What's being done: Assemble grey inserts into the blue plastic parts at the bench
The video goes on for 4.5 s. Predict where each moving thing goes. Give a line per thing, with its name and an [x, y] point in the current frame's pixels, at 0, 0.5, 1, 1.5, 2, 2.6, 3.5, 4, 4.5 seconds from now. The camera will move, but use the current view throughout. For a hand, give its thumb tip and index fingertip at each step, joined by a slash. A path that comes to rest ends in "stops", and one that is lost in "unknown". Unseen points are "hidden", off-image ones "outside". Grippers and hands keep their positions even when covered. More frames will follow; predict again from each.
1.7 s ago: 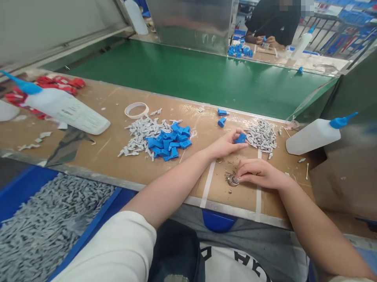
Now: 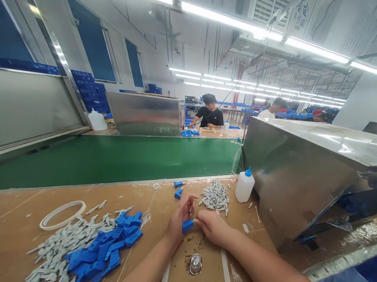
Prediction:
blue plastic part: [187, 226] [190, 229] [190, 212] [179, 202] stops
grey plastic insert: [195, 222] [197, 226] [199, 209] [184, 200] stops
grey plastic insert: hidden hidden hidden hidden hidden [201, 204] [194, 262] [198, 244] [204, 203]
left hand: [189, 199]/[196, 200] [188, 200]/[198, 204] [196, 210]/[193, 211] [156, 212]/[154, 210] [177, 212]/[173, 203] [178, 206]/[177, 201] [189, 198]/[193, 205] [189, 200]/[191, 205] [189, 201]/[187, 201]
right hand: [194, 226]/[201, 229] [196, 226]/[203, 231] [201, 209]/[202, 213] [203, 207]/[205, 206] [206, 202]/[200, 199] [201, 207]/[199, 203] [198, 261]/[197, 268] [199, 240]/[202, 240] [205, 199]/[210, 203]

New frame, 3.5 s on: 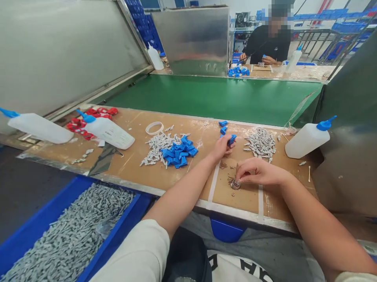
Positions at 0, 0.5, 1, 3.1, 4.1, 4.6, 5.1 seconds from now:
blue plastic part: [232, 141] [233, 136] [232, 139] [229, 151] [217, 142] stops
blue plastic part: hidden hidden hidden hidden [200, 152] [234, 140] [238, 144]
grey plastic insert: [236, 181] [241, 172] [248, 143] [232, 152] [223, 145] stops
grey plastic insert: hidden hidden hidden hidden [239, 161] [235, 179] [248, 150]
left hand: [233, 134]/[236, 141] [235, 136]/[235, 141] [234, 136]/[232, 137] [231, 136]/[231, 135] [201, 156]/[200, 154] [241, 139]/[239, 139] [243, 145]/[241, 145]
right hand: [240, 182]/[237, 185] [241, 169]/[243, 170] [252, 139]/[255, 144] [232, 153]/[235, 159] [238, 156]/[240, 162] [237, 179]/[240, 178] [250, 151]/[257, 152]

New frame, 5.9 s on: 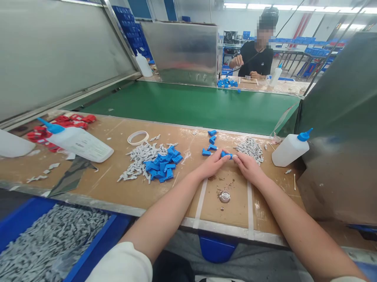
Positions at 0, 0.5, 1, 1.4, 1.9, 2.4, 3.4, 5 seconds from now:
blue plastic part: [226, 155] [223, 156] [205, 147] [192, 140] [198, 146] stops
blue plastic part: hidden hidden hidden hidden hidden [173, 155] [220, 159] [222, 161]
grey plastic insert: [233, 157] [230, 159] [231, 158] [197, 137] [203, 142] stops
grey plastic insert: hidden hidden hidden hidden hidden [224, 183] [236, 165] [226, 161]
right hand: [234, 156]/[237, 162] [230, 159]/[234, 167] [231, 157]/[232, 166] [239, 161]/[241, 161] [238, 159]/[239, 162] [228, 183]/[225, 186] [239, 163]/[244, 161] [229, 160]/[228, 163]

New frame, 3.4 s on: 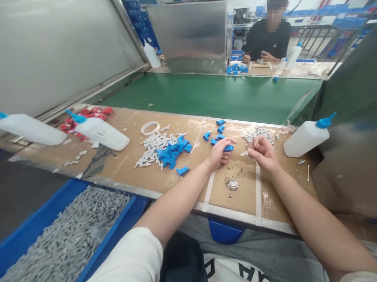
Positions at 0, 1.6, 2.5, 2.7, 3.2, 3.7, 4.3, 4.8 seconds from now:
blue plastic part: [228, 148] [230, 150] [213, 135] stops
blue plastic part: [183, 171] [183, 171] [204, 159] [210, 156] [225, 146] [231, 147] [234, 151] [234, 151]
grey plastic insert: [244, 154] [234, 151] hidden hidden hidden hidden hidden hidden
grey plastic insert: hidden hidden [236, 160] [236, 169] [228, 184] [241, 161] [242, 150] [242, 151]
left hand: [232, 142]/[234, 144] [229, 143]/[231, 144] [189, 165]/[189, 167] [214, 146]/[216, 147] [227, 130]/[233, 140] [236, 137]/[236, 141] [238, 145]/[237, 148] [237, 146]/[235, 149]
right hand: [247, 152]/[253, 150] [237, 149]/[236, 152] [240, 159]/[239, 159] [240, 166]/[237, 166] [234, 183]/[233, 186] [245, 159]/[246, 161] [245, 151]/[243, 151] [243, 154]/[240, 154]

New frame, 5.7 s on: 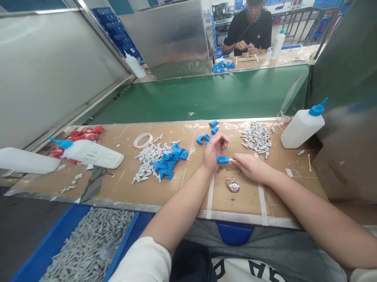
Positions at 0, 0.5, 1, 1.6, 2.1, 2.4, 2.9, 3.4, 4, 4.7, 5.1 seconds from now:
blue plastic part: [223, 160] [225, 160] [220, 146] [209, 147] stops
blue plastic part: hidden hidden hidden hidden hidden hidden [195, 151] [230, 143] [236, 150] [229, 150] [231, 149]
grey plastic insert: [231, 160] [232, 159] [227, 146] [216, 150] stops
grey plastic insert: hidden hidden hidden hidden [231, 161] [233, 175] [233, 183] [235, 179] [245, 145] [234, 152] [235, 151]
left hand: [221, 136]/[227, 144] [225, 141]/[230, 148] [225, 149]/[221, 151] [189, 147]/[187, 141] [187, 160]/[185, 156] [186, 160]/[184, 157] [198, 154]/[199, 147] [234, 146]/[235, 138] [239, 152]/[241, 148] [229, 142]/[228, 147] [232, 142]/[229, 147]
right hand: [233, 160]/[239, 167] [232, 161]/[237, 167] [241, 147]/[243, 145] [243, 147]/[246, 147] [238, 161]/[231, 161] [237, 175]/[234, 177] [233, 183]/[236, 183] [236, 179]/[240, 179] [245, 141]/[249, 149] [236, 151]/[238, 160] [236, 151]/[239, 158]

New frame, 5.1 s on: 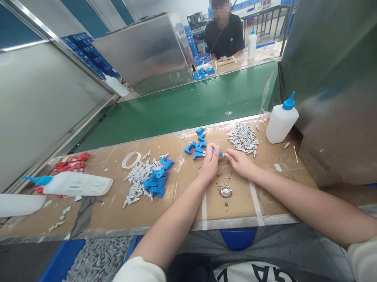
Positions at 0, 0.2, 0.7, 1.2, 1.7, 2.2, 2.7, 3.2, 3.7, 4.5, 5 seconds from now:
blue plastic part: [219, 154] [220, 152] [178, 161] [186, 161] stops
blue plastic part: hidden hidden hidden [170, 164] [199, 152] [219, 166] [207, 154] [212, 148] [215, 147] [221, 151] [211, 167]
grey plastic insert: [224, 154] [225, 153] [204, 159] [181, 166] stops
grey plastic insert: hidden hidden hidden hidden [228, 147] [227, 157] [226, 178] [226, 189] [225, 190] [229, 151] [220, 164]
left hand: [218, 147]/[217, 152] [218, 146]/[217, 151] [185, 161]/[184, 163] [172, 163]/[170, 162] [195, 152]/[201, 149] [226, 153]/[225, 163] [212, 147]/[214, 146] [210, 141]/[215, 145] [221, 147]/[221, 140] [223, 151]/[222, 149] [197, 140]/[210, 144]
right hand: [224, 155]/[229, 161] [225, 153]/[228, 160] [233, 146]/[228, 146] [231, 149]/[225, 152] [229, 152]/[226, 147] [226, 159]/[226, 154] [227, 176]/[241, 177] [229, 192]/[241, 192] [227, 190]/[241, 189] [230, 148]/[239, 155] [220, 165]/[230, 169]

